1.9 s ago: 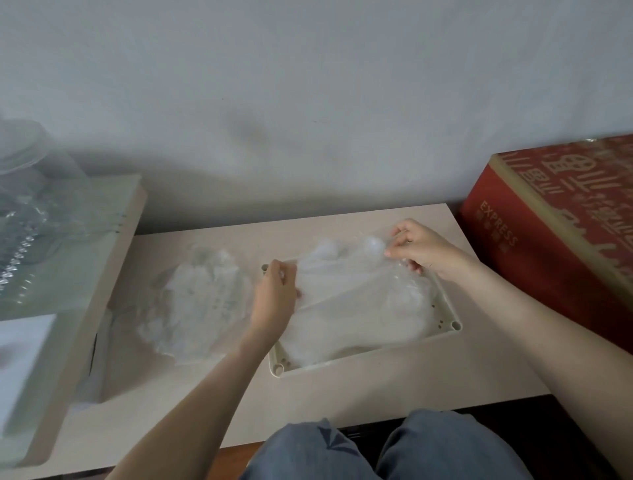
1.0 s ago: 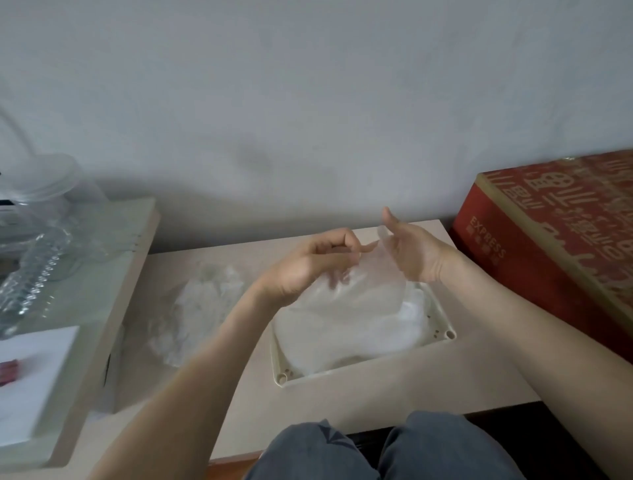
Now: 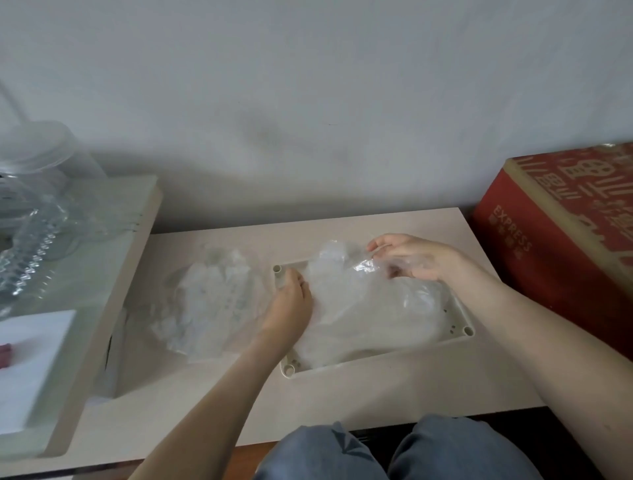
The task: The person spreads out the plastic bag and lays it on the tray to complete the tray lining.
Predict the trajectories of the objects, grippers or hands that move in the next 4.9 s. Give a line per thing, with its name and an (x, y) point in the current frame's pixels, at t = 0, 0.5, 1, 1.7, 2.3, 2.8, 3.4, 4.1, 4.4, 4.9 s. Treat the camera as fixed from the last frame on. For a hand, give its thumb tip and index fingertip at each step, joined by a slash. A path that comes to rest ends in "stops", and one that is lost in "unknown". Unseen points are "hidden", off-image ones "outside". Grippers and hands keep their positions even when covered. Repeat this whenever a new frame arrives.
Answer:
clear disposable plastic glove: (356, 295) (369, 300) (366, 298) (372, 297) (373, 298) (373, 300) (363, 298) (358, 303) stops
left hand: (299, 282)/(301, 290) (352, 287)/(346, 272) (352, 305)/(340, 268) (352, 295)/(335, 273) (359, 303)/(346, 269) (363, 311)/(350, 262) (367, 312)/(348, 266) (351, 288)/(341, 258) (352, 292)/(343, 255) (273, 278)/(270, 268)
right hand: (373, 260)/(367, 255) (379, 239)/(376, 230) (388, 277)/(391, 245) (396, 264)/(407, 250) (394, 304)/(401, 249) (408, 303)/(398, 252) (383, 330)/(371, 311) (353, 304)/(361, 271) (385, 297)/(398, 266) (400, 284)/(389, 256)

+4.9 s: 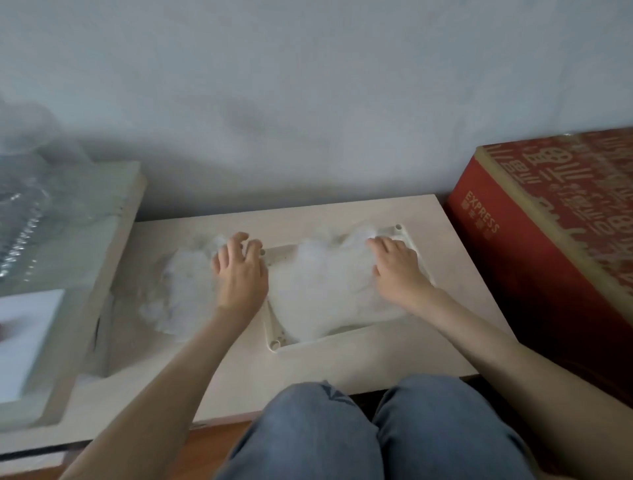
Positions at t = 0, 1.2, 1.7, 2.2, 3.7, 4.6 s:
clear disposable plastic glove: (190, 285) (302, 221) (324, 270) (335, 278) (347, 280) (357, 280)
left hand: (258, 260)/(256, 251) (280, 218)/(308, 211) (272, 227)/(299, 248) (287, 262)/(286, 264) (343, 283)/(336, 248) (344, 294)/(333, 253)
right hand: (378, 264)/(368, 238) (339, 226)/(299, 224) (342, 267)/(344, 258) (360, 261)/(358, 236) (354, 253)/(359, 233) (394, 266)/(385, 255)

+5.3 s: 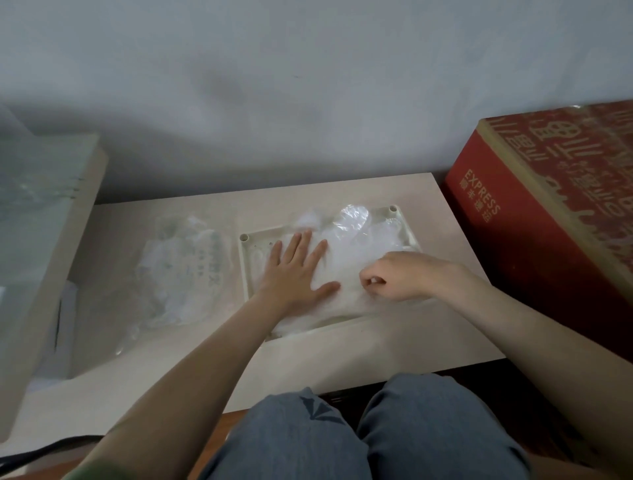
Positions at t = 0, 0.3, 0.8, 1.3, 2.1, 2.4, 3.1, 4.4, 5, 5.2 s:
clear disposable plastic glove: (344, 267) (335, 265) (328, 270) (328, 270) hidden hidden hidden hidden hidden hidden
clear disposable plastic glove: hidden hidden (179, 270) (175, 263) (284, 239) (312, 261) (323, 275) (354, 214) (334, 265) (331, 266)
left hand: (337, 281)/(323, 236) (341, 280)/(325, 231) (335, 275)/(313, 231) (214, 271)/(187, 259) (280, 221)/(284, 209) (287, 259)/(298, 230) (311, 228)/(311, 246) (348, 163)/(362, 177) (286, 238)/(292, 248) (284, 247)/(272, 249)
right hand: (370, 283)/(373, 293) (351, 258)/(350, 261) (351, 252)/(368, 228) (316, 236)/(295, 223) (350, 187)/(295, 216) (329, 245)/(319, 229) (339, 251)/(342, 254) (350, 208)/(339, 209) (359, 257)/(374, 255) (360, 250)/(366, 254)

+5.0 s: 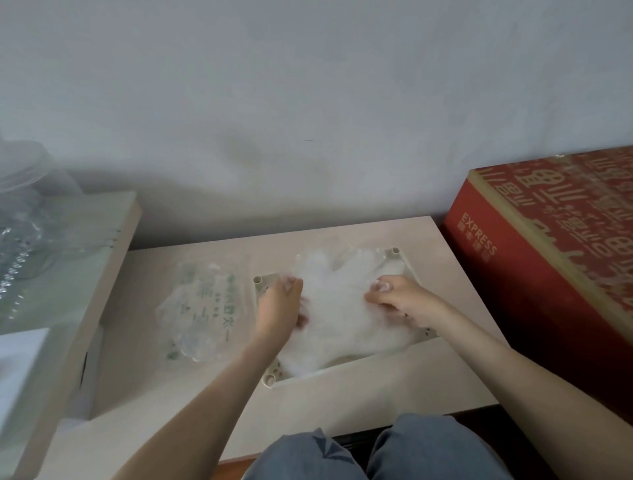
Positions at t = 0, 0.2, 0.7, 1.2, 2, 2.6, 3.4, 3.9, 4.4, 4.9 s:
clear disposable plastic glove: (196, 319) (196, 319) (196, 319) (196, 319) (196, 319) (205, 300) (340, 292) (337, 306) (344, 311) (346, 302)
left hand: (296, 280)/(302, 289) (294, 288)/(283, 290) (328, 324)/(332, 285) (338, 321)/(331, 279) (268, 288)/(250, 261) (216, 272)/(223, 276) (310, 267)/(315, 278) (287, 295)/(288, 300) (335, 316)/(324, 283) (334, 309)/(324, 271)
right hand: (365, 297)/(379, 295) (365, 291)/(372, 294) (383, 286)/(391, 288) (332, 309)/(334, 283) (374, 272)/(350, 238) (303, 270)/(296, 260) (347, 287)/(334, 277) (374, 275)/(372, 282) (347, 302)/(352, 285) (377, 260)/(372, 245)

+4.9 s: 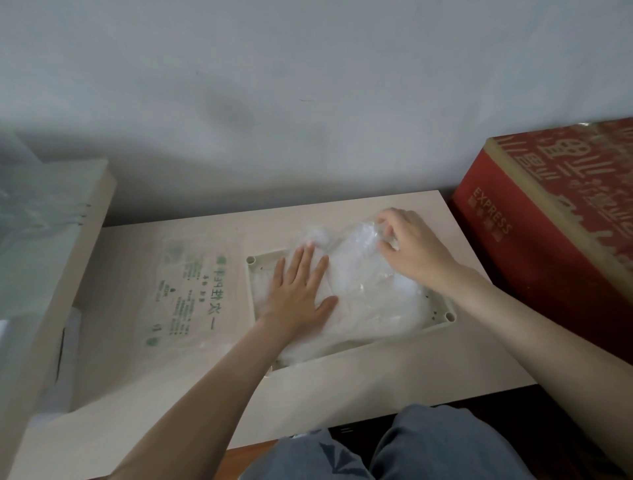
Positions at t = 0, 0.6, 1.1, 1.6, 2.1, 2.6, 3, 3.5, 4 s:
clear disposable plastic glove: (348, 285) (349, 294) (349, 294) (363, 260) (385, 236) stops
white rectangular plastic tray: (346, 295) (346, 295) (347, 298) (366, 264) (386, 242) stops
clear plastic packet with green print: (188, 295) (188, 295) (188, 295) (188, 295) (188, 295) (188, 295) (149, 313) (180, 324) hidden
left hand: (334, 292)/(323, 251) (334, 296)/(323, 253) (237, 290)/(222, 282) (264, 260)/(268, 272) (300, 237)/(302, 248) (231, 282)/(234, 259) (181, 297)/(179, 297) (163, 253)/(143, 268) outside
right hand: (383, 240)/(378, 223) (394, 309)/(380, 273) (438, 277)/(438, 278) (459, 253)/(460, 259) (470, 240)/(463, 244) (434, 235)/(444, 215) (373, 232)/(376, 207) (226, 243)/(230, 244) outside

